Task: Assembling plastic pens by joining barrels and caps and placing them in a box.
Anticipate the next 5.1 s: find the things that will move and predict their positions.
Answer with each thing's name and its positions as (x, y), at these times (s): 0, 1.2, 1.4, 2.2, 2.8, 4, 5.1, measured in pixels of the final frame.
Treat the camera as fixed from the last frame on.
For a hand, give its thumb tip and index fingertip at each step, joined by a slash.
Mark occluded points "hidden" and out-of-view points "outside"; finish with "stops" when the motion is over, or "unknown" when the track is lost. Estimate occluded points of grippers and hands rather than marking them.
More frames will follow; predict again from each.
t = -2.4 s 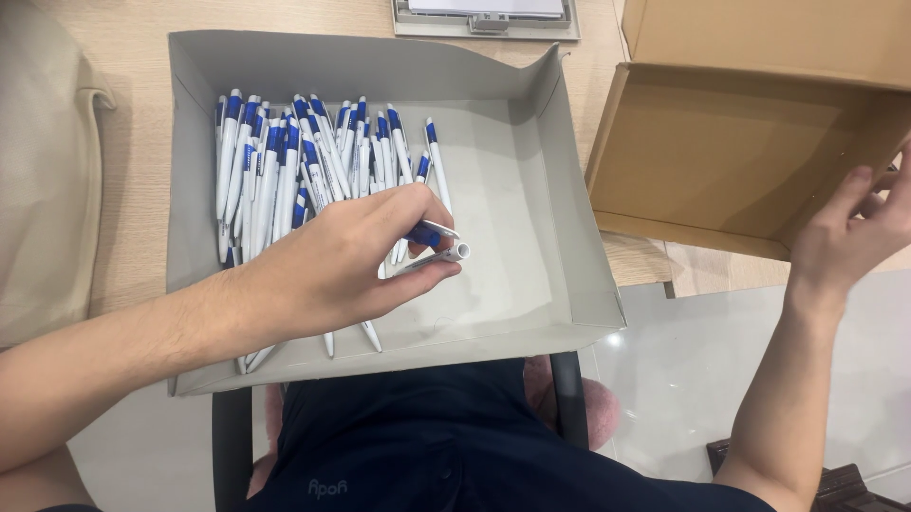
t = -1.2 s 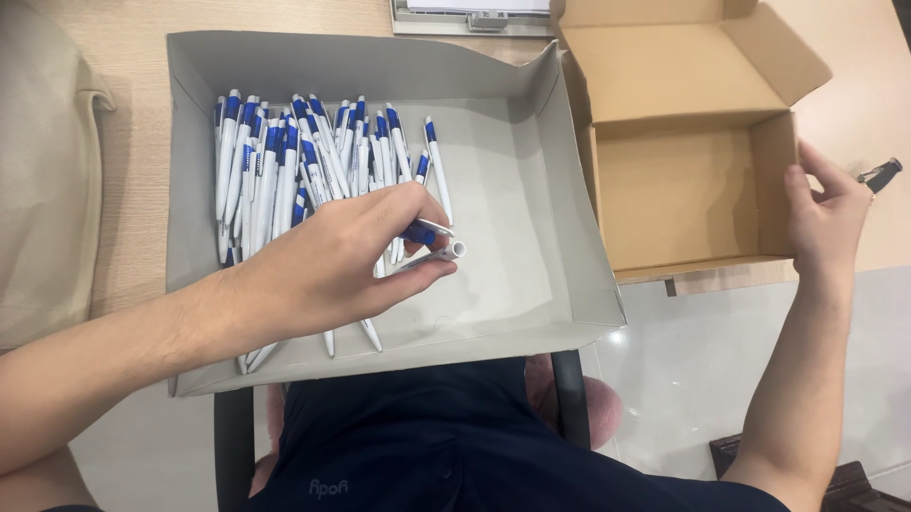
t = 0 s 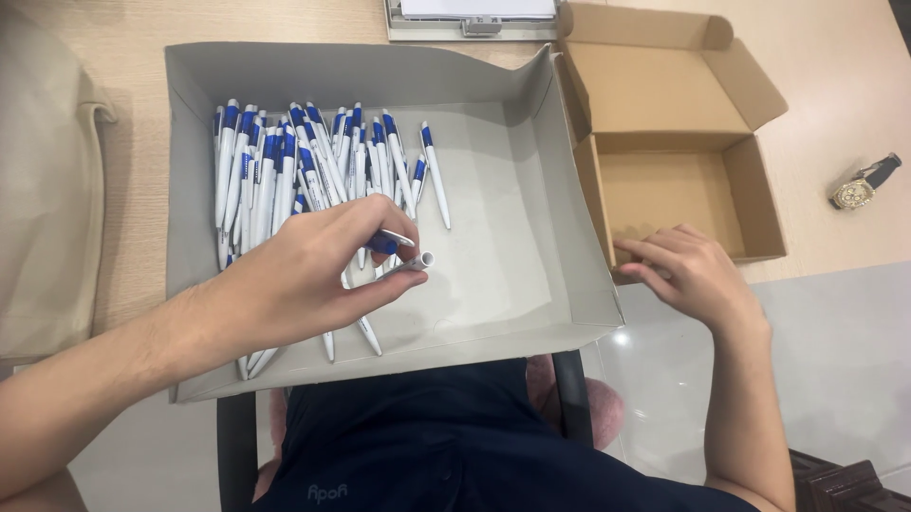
brown cardboard box with open lid: (675, 149) (665, 168) (658, 168) (642, 186) stops
white pen with blue top: (399, 256) (354, 255) (346, 283) (390, 310) (424, 336) (462, 296) (468, 311)
left hand: (416, 284)/(406, 254) (381, 287)/(367, 259) (377, 316)/(360, 287) (430, 319)/(377, 330) (446, 346)/(412, 347) (400, 312)/(421, 277) (415, 336)/(433, 302)
right hand: (624, 268)/(616, 244) (583, 310)/(610, 299) (598, 312)/(612, 307) (480, 337)/(487, 277) (461, 309)/(448, 293) (510, 293)/(477, 280) (513, 298)/(500, 305)

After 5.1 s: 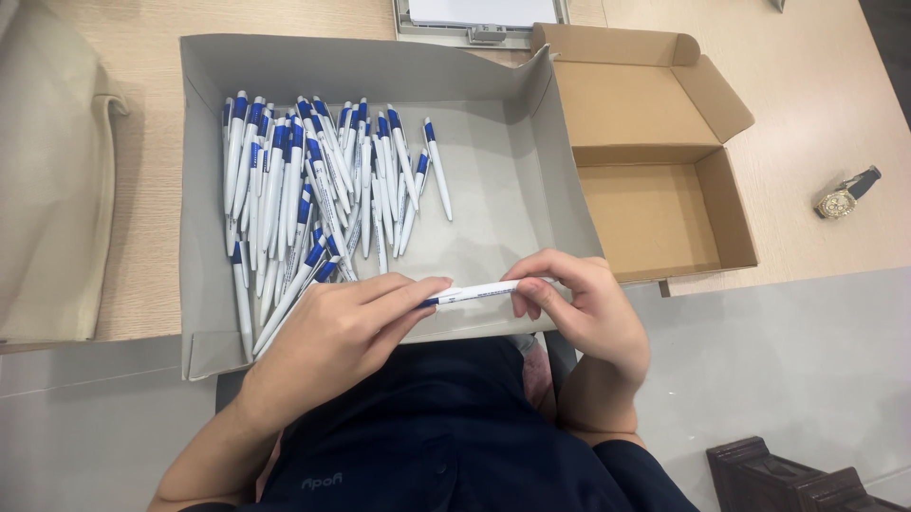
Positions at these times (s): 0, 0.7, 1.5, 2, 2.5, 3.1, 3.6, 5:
white pen with blue top: (478, 292) (468, 281) (462, 279) (465, 284) (452, 265) (451, 276) (460, 275) (458, 280)
left hand: (428, 314)/(446, 282) (423, 303)/(425, 286) (414, 299)/(413, 277) (413, 299)/(420, 277) (413, 286)/(411, 291) (410, 287)/(406, 309) (409, 285)/(408, 306) (416, 288)/(416, 280)
right hand: (521, 280)/(508, 288) (527, 282)/(528, 238) (532, 270)/(520, 268) (541, 264)/(537, 310) (528, 279)/(535, 243) (534, 264)/(526, 256) (534, 267)/(526, 255) (517, 290)/(515, 265)

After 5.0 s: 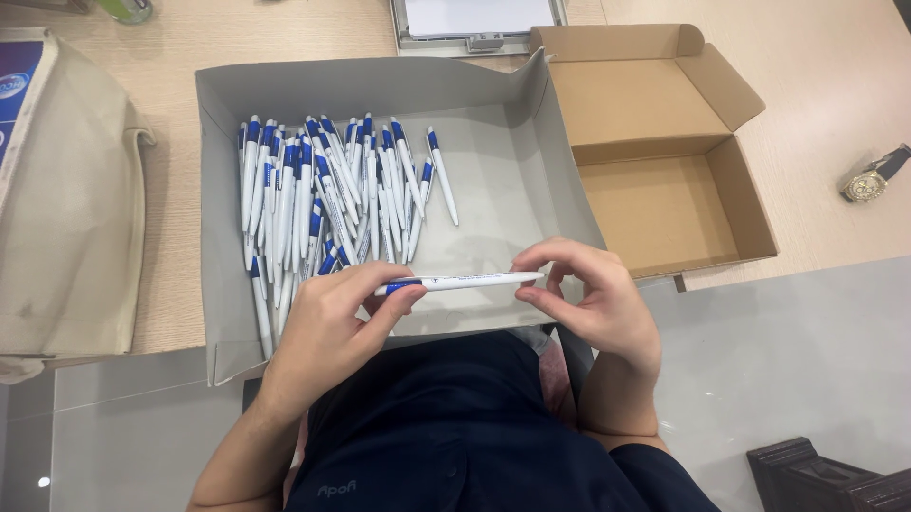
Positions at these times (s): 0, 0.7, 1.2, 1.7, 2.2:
white pen with blue top: (460, 282) (464, 282) (462, 296) (419, 276) (478, 267)
left hand: (419, 291)/(420, 283) (424, 299)/(421, 284) (427, 313)/(427, 296) (421, 285)/(424, 255) (463, 272)/(462, 243)
right hand: (520, 288)/(516, 264) (528, 271)/(517, 277) (527, 272)/(510, 288) (520, 287)/(506, 276) (529, 320)/(534, 316)

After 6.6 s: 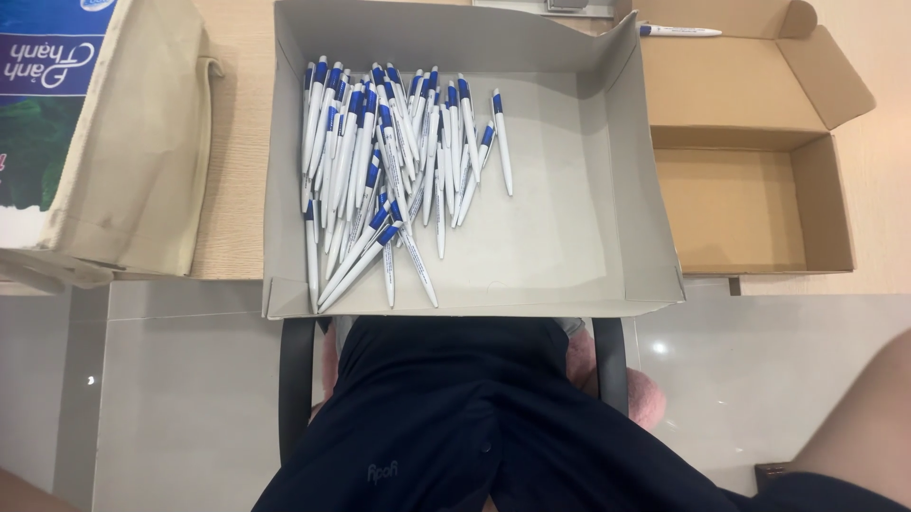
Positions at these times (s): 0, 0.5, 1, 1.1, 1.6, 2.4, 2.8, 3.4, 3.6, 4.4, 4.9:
white pen with blue top: hidden hidden hidden hidden (399, 161) (430, 163) (495, 241) (525, 264) (526, 257) (532, 259) (533, 262)
left hand: (90, 460)/(102, 445) (122, 430)/(138, 407) (387, 176)/(381, 164) (397, 160)/(403, 145) (373, 137)/(402, 152) (409, 169)/(437, 164) (439, 249)/(480, 225) (487, 288)/(498, 248) (463, 276)/(475, 243) (454, 268)/(468, 255) (477, 314)/(481, 239)

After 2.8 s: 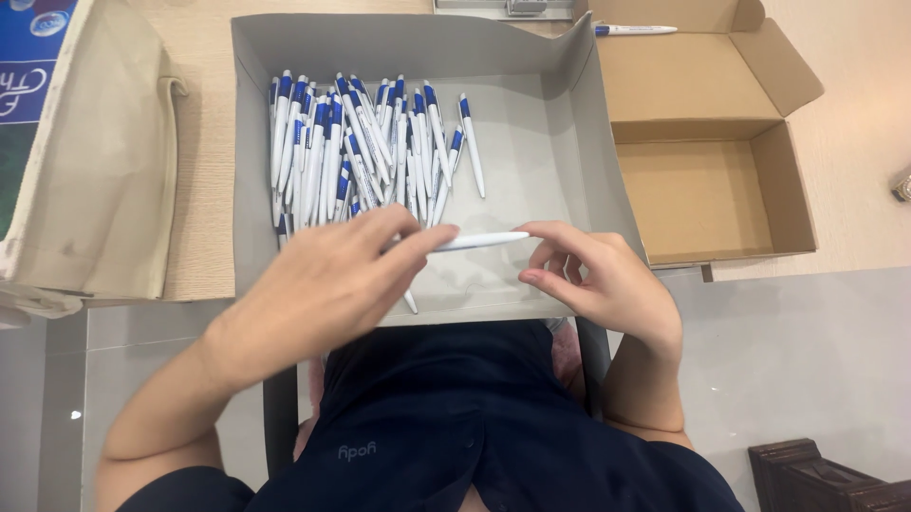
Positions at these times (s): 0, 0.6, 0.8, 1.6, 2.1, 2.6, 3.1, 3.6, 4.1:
white pen with blue top: (458, 242) (491, 263) (492, 256) (497, 257) (500, 260) (499, 258) (503, 260) (505, 248) (501, 252)
left hand: (404, 253)/(442, 227) (454, 289)/(463, 248) (430, 279)/(439, 245) (420, 271)/(433, 257) (441, 314)/(439, 241) outside/(531, 466) (405, 510)/(522, 389) (434, 284)/(438, 231) (425, 273)/(438, 244)
right hand: (524, 274)/(516, 237) (543, 260)/(537, 267) (554, 246)/(550, 279) (567, 232)/(572, 287) (571, 230)/(589, 284) (570, 232)/(564, 282) (568, 234)/(566, 283) (576, 224)/(578, 278) (569, 229)/(576, 281)

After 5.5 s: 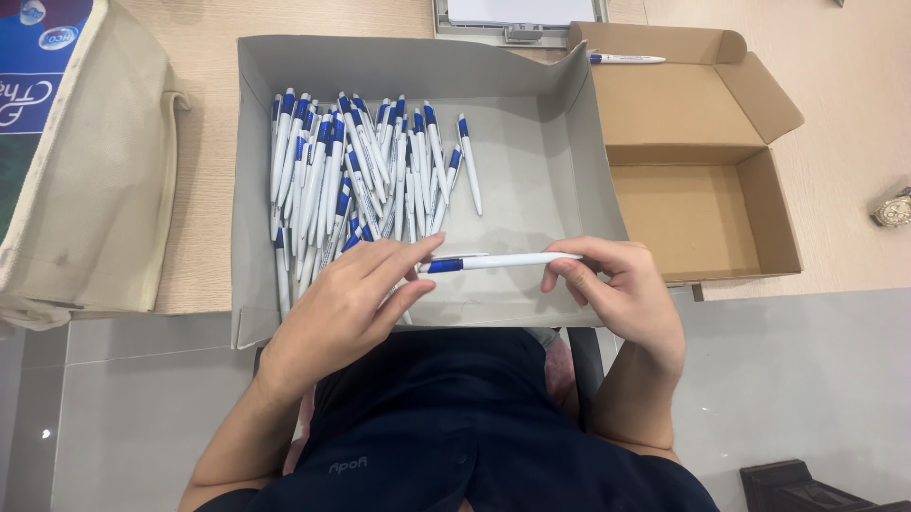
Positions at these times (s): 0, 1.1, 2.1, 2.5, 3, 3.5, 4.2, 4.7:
left hand: (430, 285)/(444, 247) (428, 291)/(442, 272) (432, 286)/(437, 268) (425, 287)/(442, 256) (427, 286)/(439, 268) (426, 285)/(423, 295) (432, 288)/(445, 258) (425, 292)/(446, 257)
right hand: (556, 259)/(539, 264) (567, 252)/(560, 298) (552, 267)/(538, 271) (566, 251)/(558, 302) (566, 255)/(560, 304) (556, 263)/(538, 275) (552, 266)/(538, 266) (566, 257)/(560, 307)

